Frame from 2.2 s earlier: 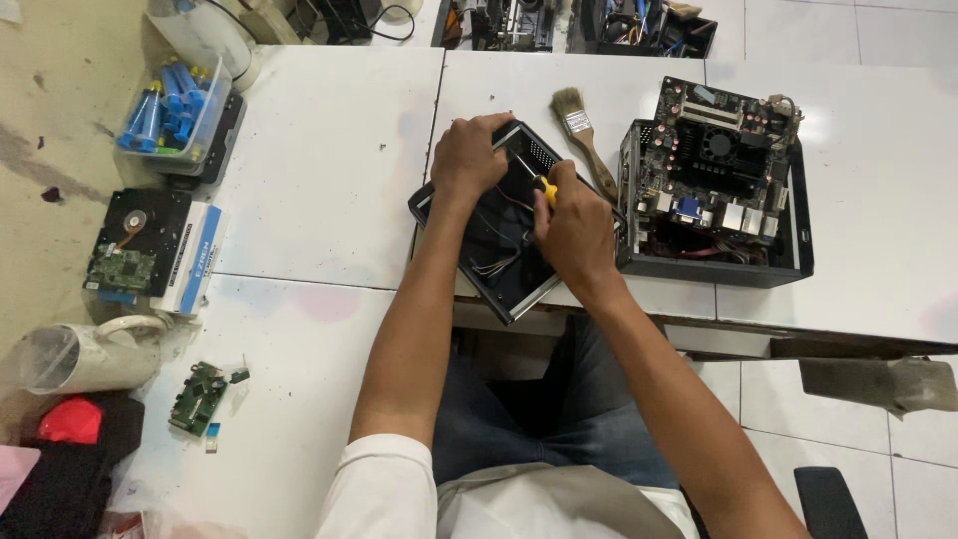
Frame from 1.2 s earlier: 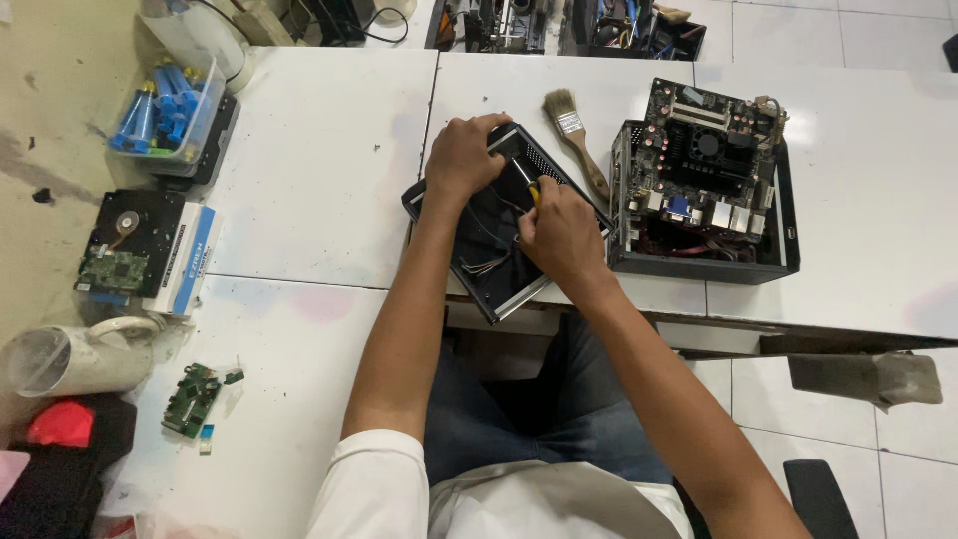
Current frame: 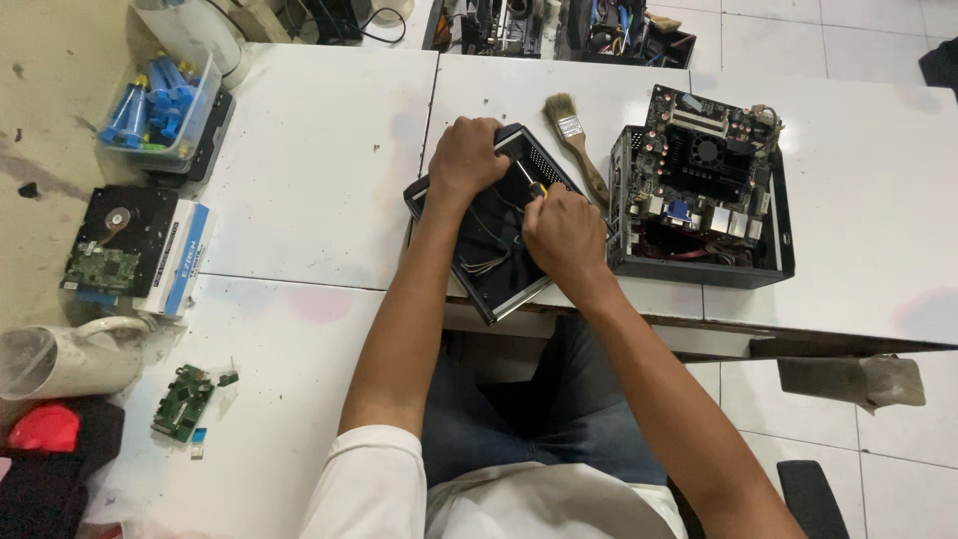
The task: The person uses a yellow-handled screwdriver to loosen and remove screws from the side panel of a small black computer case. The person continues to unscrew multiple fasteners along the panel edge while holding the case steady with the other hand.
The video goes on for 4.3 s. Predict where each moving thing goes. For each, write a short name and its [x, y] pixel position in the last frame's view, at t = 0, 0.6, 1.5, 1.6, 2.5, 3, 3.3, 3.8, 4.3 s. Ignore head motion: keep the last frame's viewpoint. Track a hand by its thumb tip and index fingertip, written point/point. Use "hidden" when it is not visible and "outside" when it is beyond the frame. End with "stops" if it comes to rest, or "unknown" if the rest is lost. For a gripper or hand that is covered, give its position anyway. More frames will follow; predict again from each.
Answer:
left hand: [496, 157]/[503, 135] [499, 151]/[498, 139] [494, 151]/[499, 140] [494, 150]/[500, 142] [511, 173]/[524, 153] [524, 195]/[548, 183] [525, 195]/[544, 183] [533, 212]/[544, 195] [524, 201]/[547, 169]
right hand: [535, 199]/[552, 208] [532, 196]/[547, 190] [542, 186]/[551, 169] [539, 187]/[548, 175] [535, 201]/[549, 188] [552, 206]/[564, 198] [553, 212]/[566, 211] [548, 224]/[565, 200] [548, 205]/[560, 192]

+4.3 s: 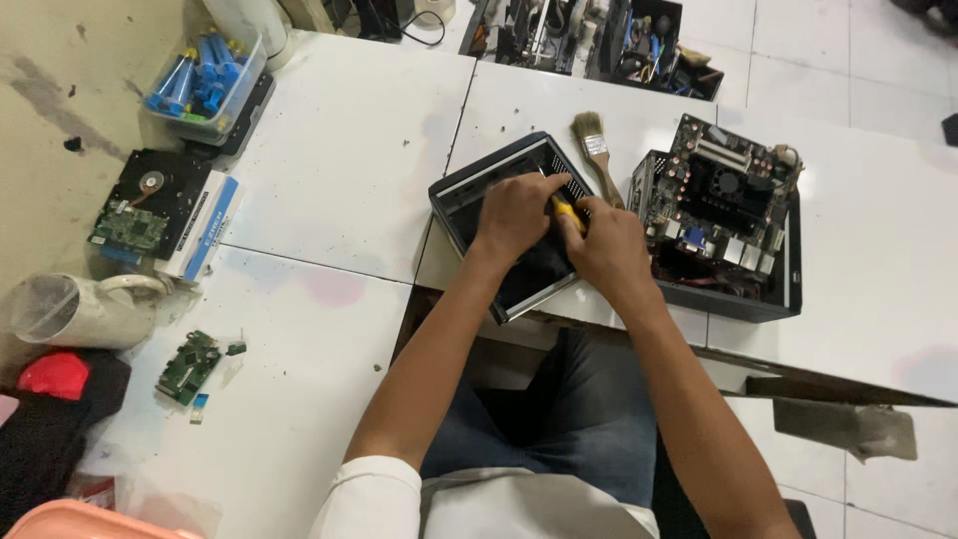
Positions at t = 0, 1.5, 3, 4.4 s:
yellow-handled screwdriver: [563, 207] [562, 188] [572, 183] [573, 193]
left hand: [541, 211]/[567, 183] [536, 144]/[523, 140] [543, 146]/[529, 140] [543, 146]/[526, 148]
right hand: [564, 218]/[577, 207] [553, 198]/[573, 186] [572, 186]/[589, 161] [578, 207]/[581, 189]

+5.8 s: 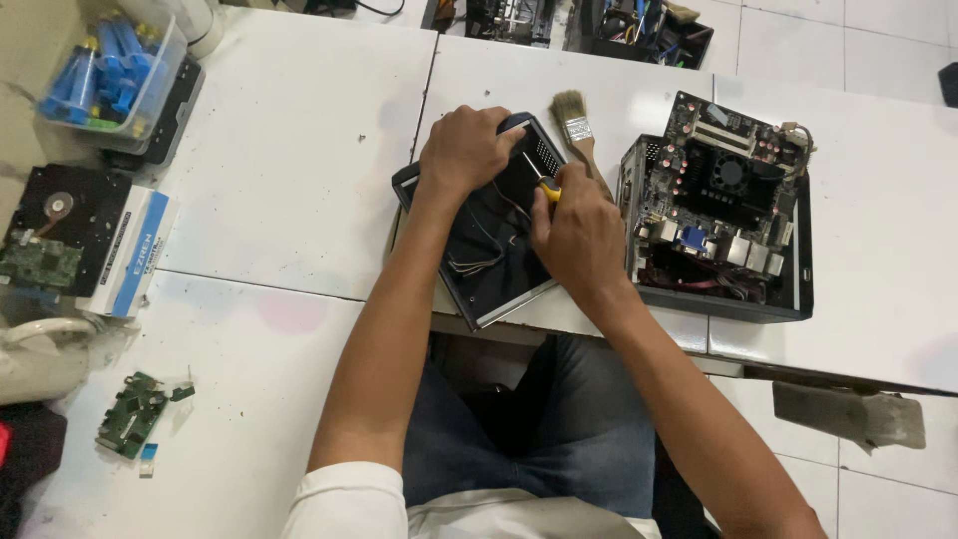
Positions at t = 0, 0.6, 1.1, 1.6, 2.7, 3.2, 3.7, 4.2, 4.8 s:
yellow-handled screwdriver: [548, 189] [557, 171] [554, 164] [539, 160] [554, 155] [547, 150] [551, 152] [542, 156] [542, 217]
right hand: [535, 192]/[557, 184] [548, 175]/[564, 163] [549, 177]/[556, 156] [544, 167]/[545, 152] [537, 154]/[566, 148] [550, 140]/[566, 136] [548, 165]/[543, 144] [551, 174]/[542, 131] [540, 230]/[542, 209]

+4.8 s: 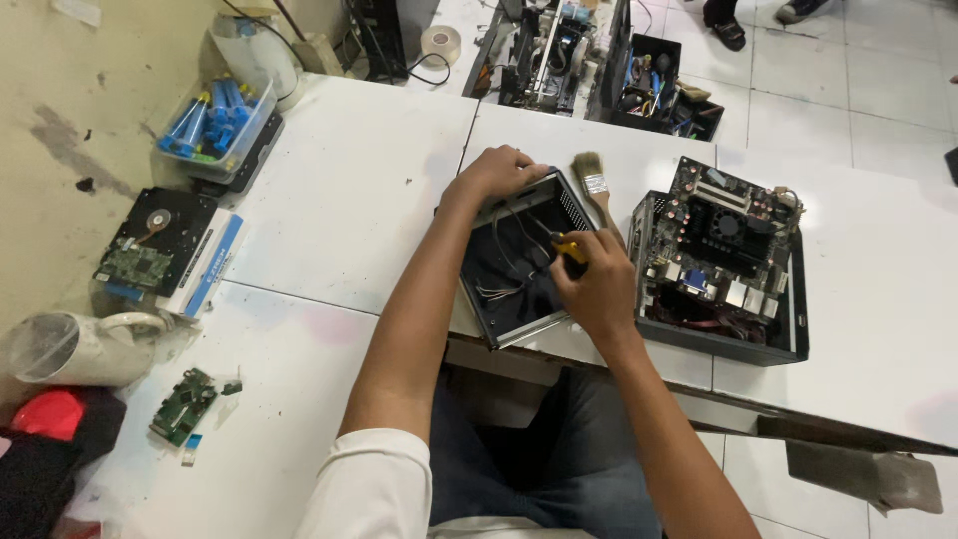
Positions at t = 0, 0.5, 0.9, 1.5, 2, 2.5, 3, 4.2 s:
yellow-handled screwdriver: [564, 247] [566, 230] [571, 230] [573, 227] [565, 231] [558, 233] [567, 228] [579, 232]
left hand: [549, 167]/[538, 173] [549, 158]/[538, 178] [552, 188]/[530, 171] [500, 199]/[462, 206] [570, 176]/[533, 170] [563, 174]/[538, 169] [560, 180]/[539, 172] [535, 190]/[540, 171]
right hand: [562, 258]/[565, 239] [567, 245]/[572, 222] [567, 242]/[575, 219] [568, 238]/[578, 217] [561, 240]/[569, 221] [552, 253]/[568, 246] [561, 244]/[573, 244] [568, 245]/[581, 241]

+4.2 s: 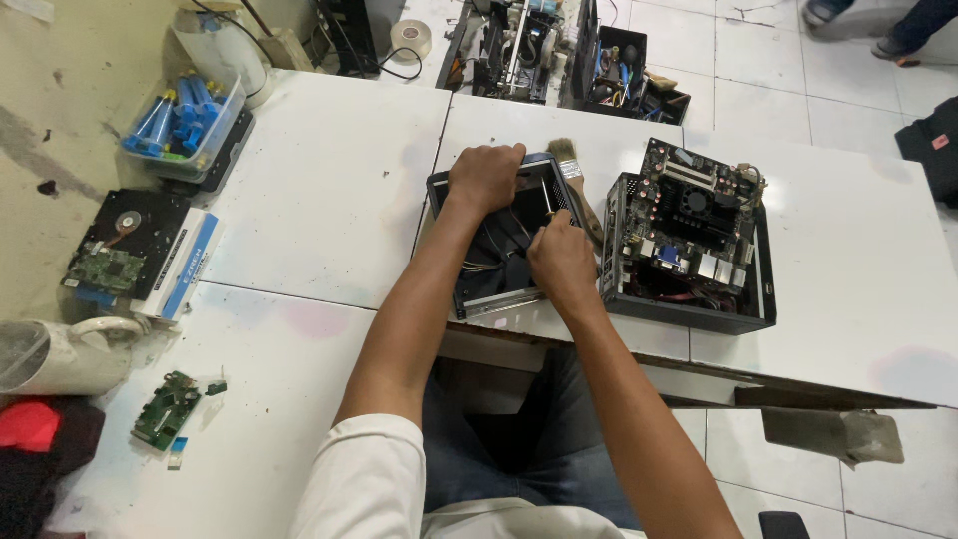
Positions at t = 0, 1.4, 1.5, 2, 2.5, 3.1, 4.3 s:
yellow-handled screwdriver: [554, 219] [549, 215] [549, 214] [548, 213] [534, 202] stops
left hand: [509, 179]/[513, 161] [508, 177]/[513, 158] [508, 175]/[512, 157] [512, 173]/[509, 159] [495, 178]/[495, 163] [488, 176]/[490, 151] [494, 177]/[486, 159]
right hand: [544, 231]/[556, 227] [545, 229]/[552, 227] [545, 231]/[552, 228] [546, 233]/[552, 224] [546, 228]/[541, 201] [551, 206]/[554, 201] [536, 217]/[545, 188]

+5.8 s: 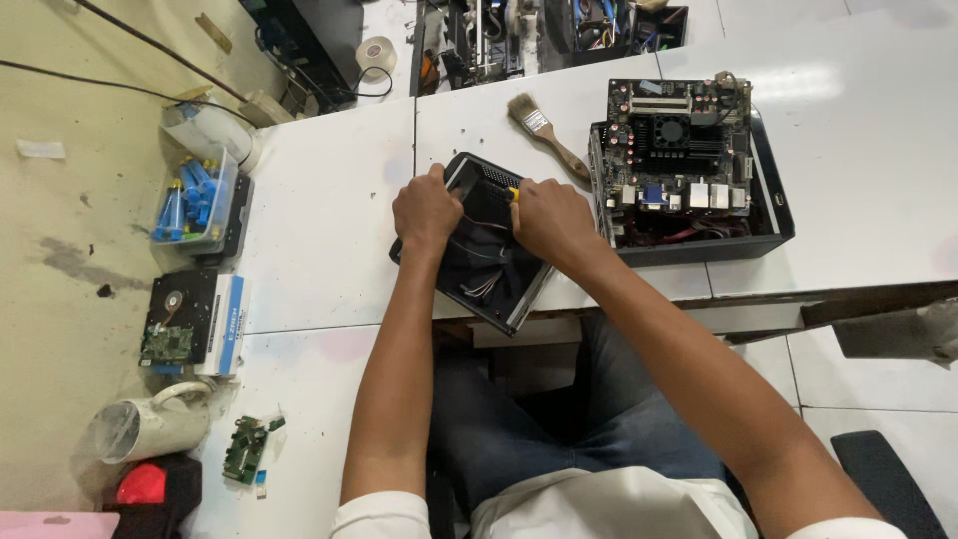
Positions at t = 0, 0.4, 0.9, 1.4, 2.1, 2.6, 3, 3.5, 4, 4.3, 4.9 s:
right hand: [511, 205]/[531, 204] [508, 211]/[516, 192] [509, 210]/[515, 193] [511, 212]/[515, 192] [511, 212]/[515, 193] [513, 213]/[519, 195] [517, 226]/[519, 202] [526, 208]/[520, 190] [503, 205]/[514, 193] [514, 199]/[511, 188] [507, 202]/[511, 175]

